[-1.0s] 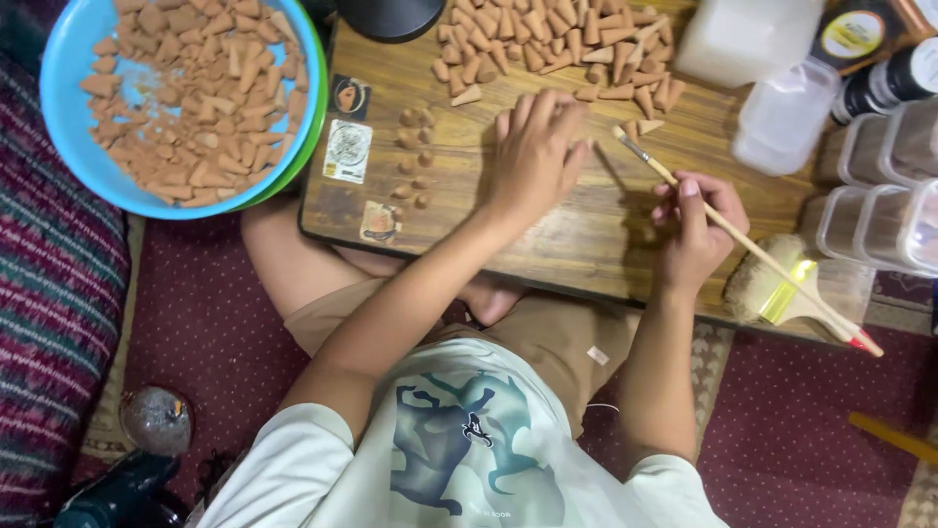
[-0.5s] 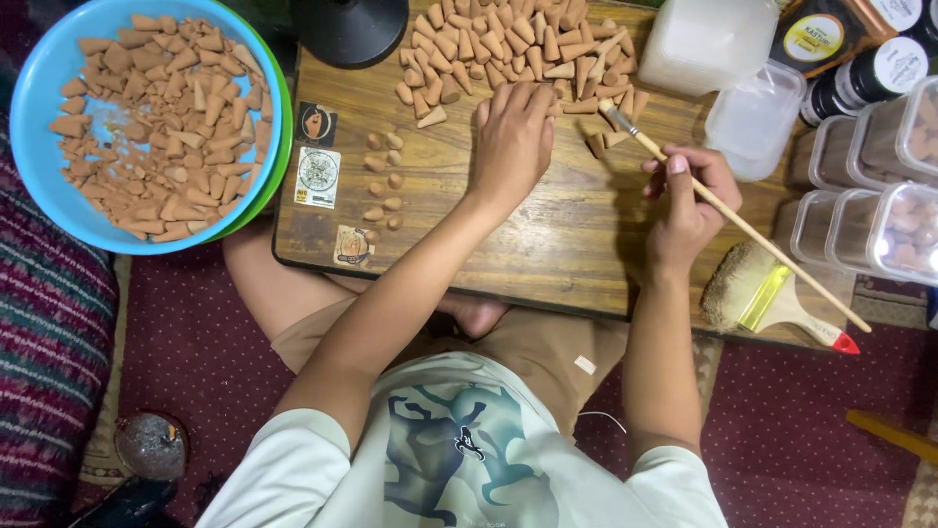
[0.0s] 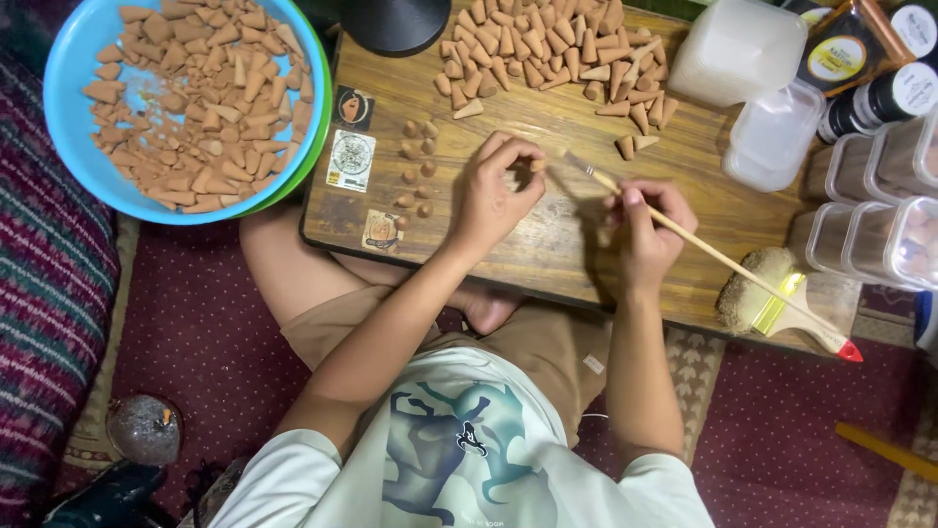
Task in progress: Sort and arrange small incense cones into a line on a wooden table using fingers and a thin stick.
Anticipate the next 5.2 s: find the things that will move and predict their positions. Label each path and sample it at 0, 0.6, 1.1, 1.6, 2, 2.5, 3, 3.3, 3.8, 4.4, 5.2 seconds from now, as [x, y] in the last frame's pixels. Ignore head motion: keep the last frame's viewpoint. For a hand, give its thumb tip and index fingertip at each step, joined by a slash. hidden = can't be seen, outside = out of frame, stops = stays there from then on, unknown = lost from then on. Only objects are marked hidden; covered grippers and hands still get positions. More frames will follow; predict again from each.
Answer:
thin wooden paintbrush: [701, 245] [686, 269] [679, 254] [665, 261] [660, 252] [654, 246] [658, 268] [660, 266] [657, 261] [651, 265] [657, 257]
small brown incense cone: [536, 166] [525, 175] [532, 180] [526, 179] [519, 171] [518, 173] [524, 173] [525, 177] [516, 176] [523, 170] [532, 171]
left hand: [536, 179]/[540, 162] [524, 187]/[533, 171] [530, 183]/[536, 172] [525, 180]/[529, 168] [521, 177]/[527, 156] [521, 179]/[523, 165] [521, 178]/[530, 171] [520, 181]/[527, 174] [513, 176]/[517, 177] [519, 173]/[532, 156] [535, 179]/[532, 170]
right hand: [631, 185]/[624, 183] [628, 200]/[624, 198] [639, 212]/[631, 208] [609, 211]/[604, 209] [616, 212]/[608, 208] [614, 208]/[606, 205] [611, 217]/[604, 213] [609, 219]/[602, 213] [608, 214]/[602, 209] [599, 215]/[593, 212] [625, 224]/[613, 216]

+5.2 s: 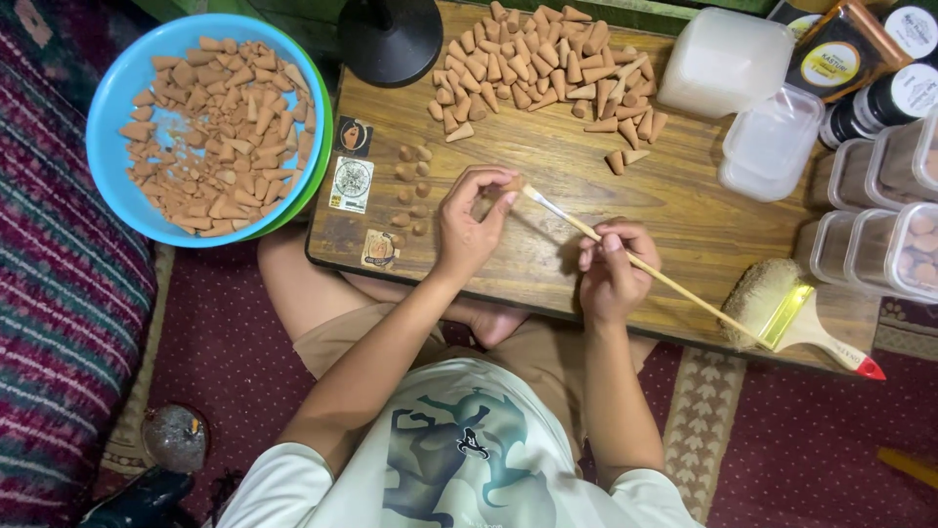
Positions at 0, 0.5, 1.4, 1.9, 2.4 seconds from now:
thin wooden paintbrush: [646, 267] [645, 294] [644, 334] [616, 306] [623, 301]
small brown incense cone: [513, 185] [495, 220] [460, 252] [398, 254] [396, 252]
left hand: [517, 192]/[514, 184] [493, 222]/[495, 210] [465, 254]/[461, 244] [411, 257]/[401, 254] [408, 255]/[401, 249]
right hand: [613, 234]/[602, 227] [610, 263]/[602, 254] [577, 282]/[574, 275] [548, 264]/[544, 259] [564, 255]/[558, 253]

